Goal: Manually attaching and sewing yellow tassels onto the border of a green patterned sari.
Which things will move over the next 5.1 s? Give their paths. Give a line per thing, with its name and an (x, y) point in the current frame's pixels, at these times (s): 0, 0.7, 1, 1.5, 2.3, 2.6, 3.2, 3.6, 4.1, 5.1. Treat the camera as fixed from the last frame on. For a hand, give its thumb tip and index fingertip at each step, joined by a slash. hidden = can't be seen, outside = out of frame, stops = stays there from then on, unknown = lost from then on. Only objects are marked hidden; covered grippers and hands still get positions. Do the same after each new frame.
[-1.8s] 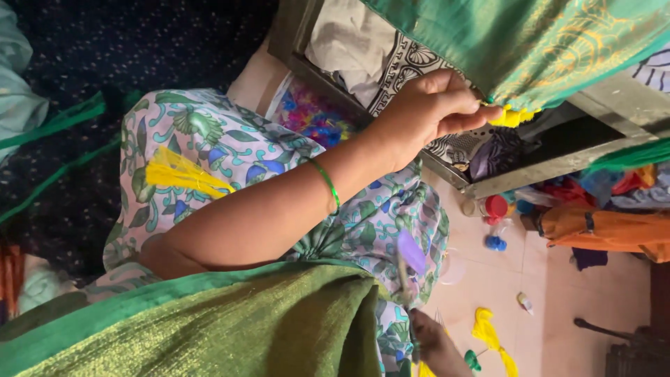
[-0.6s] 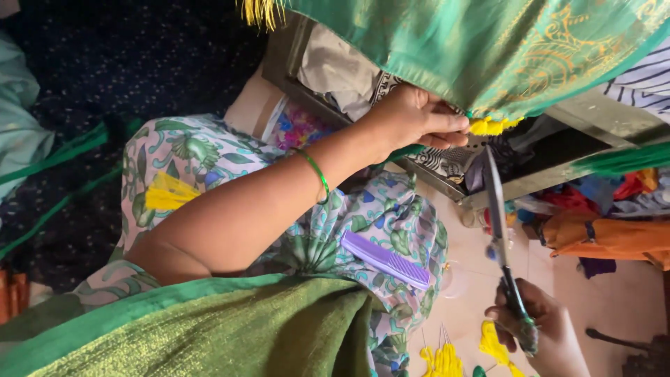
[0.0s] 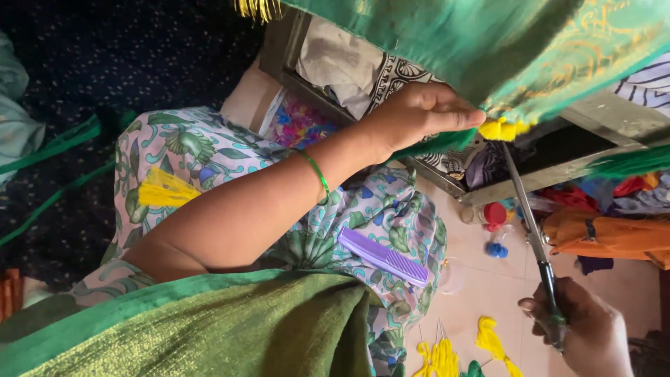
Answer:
metal scissors with black handles: (535, 239) (514, 186) (496, 158) (488, 155) (364, 271) (365, 258) stops
green thread bundle on a needle: (438, 145) (441, 130) (433, 131) (423, 139) (307, 195) (296, 200) (352, 157) (414, 188) (510, 227) (489, 240)
green sari with gold pattern: (502, 58) (498, 46) (490, 44) (487, 46) (462, 56) (462, 56) (462, 56) (462, 56) (462, 56) (469, 63)
left hand: (475, 123)/(470, 127) (447, 118)/(455, 115) (438, 122)/(445, 120) (431, 123)/(438, 121) (307, 227)/(309, 236) (280, 234)/(286, 241) (305, 133)/(310, 124) (424, 206)/(434, 153) (378, 189)/(373, 183) (482, 139)/(451, 161)
right hand: (522, 302)/(539, 300) (507, 248)/(538, 227) (501, 222)/(544, 206) (505, 218)/(541, 205) (405, 304)/(400, 289) (363, 199)/(357, 195) (413, 154)/(406, 139) (433, 173)/(447, 168) (620, 260)/(585, 240) (572, 234)/(566, 242)

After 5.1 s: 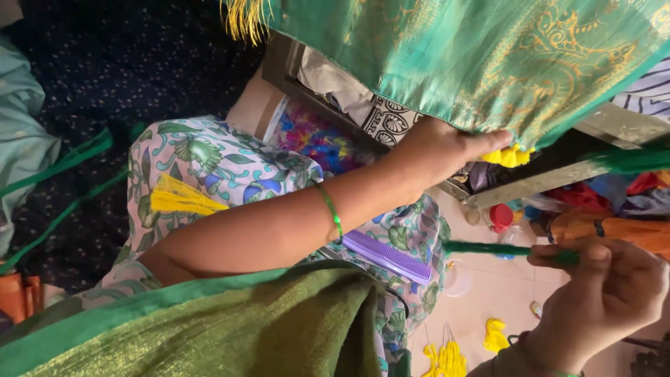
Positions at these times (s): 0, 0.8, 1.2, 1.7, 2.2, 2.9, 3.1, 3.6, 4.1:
purple comb: (387, 257) (387, 257) (387, 257) (387, 257) (387, 257) (411, 263) (441, 257) (443, 261) (406, 261)
green thread bundle on a needle: (508, 250) (476, 238) (524, 273) (504, 244) (464, 235) (429, 240) (415, 239) (399, 240) (387, 239)
green sari with gold pattern: (487, 65) (487, 101) stops
left hand: (500, 144)/(467, 167) (435, 249)/(415, 234) (394, 229)/(386, 209) (494, 259)/(496, 250) (431, 187)/(439, 189) (394, 219)/(400, 222) (378, 229)/(379, 235) (357, 230)/(356, 237) (342, 232)/(343, 237)
right hand: (600, 247)/(594, 255) (607, 238)/(585, 244) (584, 291)/(585, 283) (517, 236)/(513, 225) (507, 278)/(501, 277) (436, 278)/(432, 264) (454, 290)/(454, 285) (446, 296)/(448, 278) (433, 293)/(431, 272)

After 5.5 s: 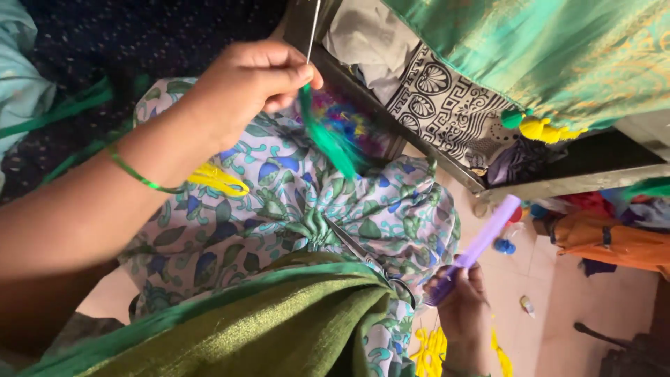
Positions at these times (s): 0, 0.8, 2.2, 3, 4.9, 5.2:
purple comb: (476, 248) (386, 272) stops
green thread bundle on a needle: (327, 136) (443, 211) (458, 170) (501, 177) (640, 124) (628, 130)
green sari with gold pattern: (544, 54) (544, 54) (556, 50) (559, 54) (546, 22) (539, 25)
left hand: (311, 82)/(316, 93) (415, 243)/(409, 231) (509, 153)/(519, 142) (526, 155)/(517, 178) (542, 125)/(542, 140) (520, 123)/(519, 136)
right hand: (463, 273)/(458, 260) (482, 202)/(485, 197) (502, 164)/(507, 156) (517, 179)/(533, 165) unknown

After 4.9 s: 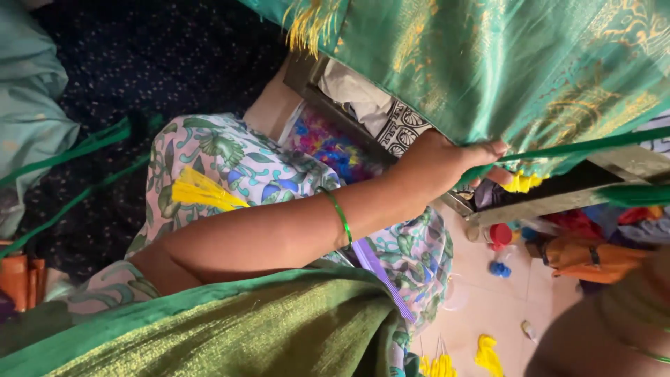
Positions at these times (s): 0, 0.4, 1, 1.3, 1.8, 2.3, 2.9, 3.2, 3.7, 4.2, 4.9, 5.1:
purple comb: (381, 276) (381, 276) (381, 276) (381, 276) (381, 276) (381, 276) (396, 294) (437, 250) (518, 207) (506, 213) (377, 278) (377, 278)
green thread bundle on a needle: (576, 148) (571, 153) (500, 248) (477, 171) (462, 161) (463, 192) (459, 168) (446, 176) (428, 183) (425, 198) (468, 160) (435, 198)
green sari with gold pattern: (497, 73) (494, 76) (493, 88) (500, 85) (489, 77) (489, 82) (521, 83) (527, 82) (528, 75) (522, 82) (497, 79) (492, 68)
left hand: (503, 150)/(506, 162) (488, 150)/(489, 160) (460, 170)/(494, 158) (480, 162)/(489, 170) (453, 158)/(463, 165) (488, 156)/(479, 170) (505, 143)/(482, 156) (503, 144)/(484, 149) (500, 152)/(480, 155) (493, 156)/(474, 158) (459, 169)/(464, 177) (456, 175)/(464, 187)

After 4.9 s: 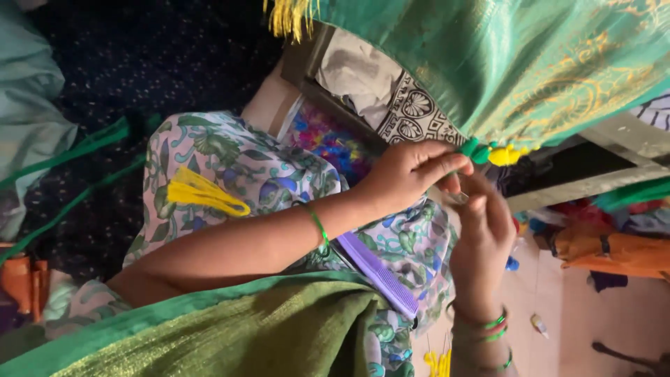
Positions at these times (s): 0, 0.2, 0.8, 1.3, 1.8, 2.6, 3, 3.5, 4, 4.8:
green thread bundle on a needle: (468, 150) (433, 190) (468, 164) (455, 183) (444, 199) hidden hidden hidden hidden (470, 152)
green sari with gold pattern: (497, 65) (490, 53) (493, 60) (490, 62) (496, 56) (544, 40) (556, 46) (564, 38) (506, 40) (503, 65)
thin gold thread strand: hidden hidden hidden hidden hidden hidden outside (283, 10) (426, 49) (497, 171)
left hand: (458, 160)/(464, 168) (456, 166)/(465, 178) (479, 155)/(472, 149) (476, 151)/(463, 140) (495, 155)/(491, 164) (475, 163)/(467, 163) (473, 168)/(468, 149) (489, 158)/(500, 129) (480, 128)/(479, 128) (474, 132)/(479, 142)
right hand: (479, 193)/(462, 172) (519, 138)/(462, 141) (471, 169)/(463, 144) (485, 158)/(473, 140) (495, 180)/(494, 178) outside (357, 3)/outside (344, 16)/outside (439, 136)/(438, 134) outside/(664, 274)

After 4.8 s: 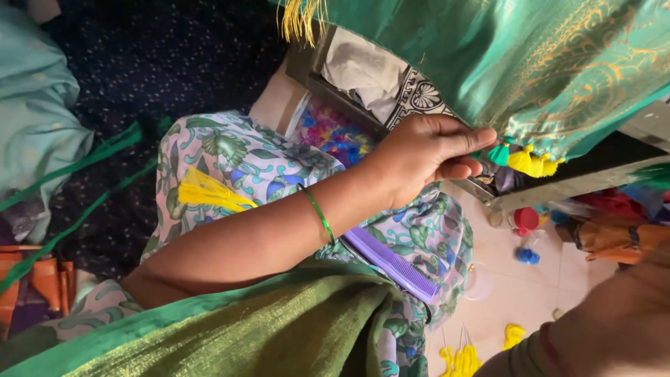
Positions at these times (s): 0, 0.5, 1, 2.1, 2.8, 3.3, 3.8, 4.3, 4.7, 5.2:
green thread bundle on a needle: (479, 155) (487, 160) (495, 166) (472, 139) (469, 136) (453, 134) (462, 136) (470, 139) (455, 138) (451, 134)
green sari with gold pattern: (513, 65) (510, 67) (509, 68) (498, 27) (502, 31) (505, 47) (508, 20) (512, 57) (503, 36) (501, 36)
thin gold thread strand: (508, 173) (490, 183) (482, 189) (465, 132) (467, 135) (470, 152) (466, 125) (478, 151) (472, 135) (482, 125)
left hand: (484, 136)/(489, 145) (506, 153)/(502, 166) (503, 155)/(496, 162) (467, 146)/(476, 139) (462, 137)/(465, 137) (463, 139)/(464, 135) (453, 146)/(460, 137) (463, 145)/(469, 137) (469, 147)/(467, 136) (464, 143)/(456, 136)
right hand: outside (481, 197)/(515, 194) (471, 212)/(509, 215) (475, 128)/(457, 113) (497, 129)/(496, 108) (493, 180)/(478, 163) (470, 96)/(472, 86) (510, 168)/(499, 154) (492, 124)/(481, 119) (516, 107)/(516, 101)

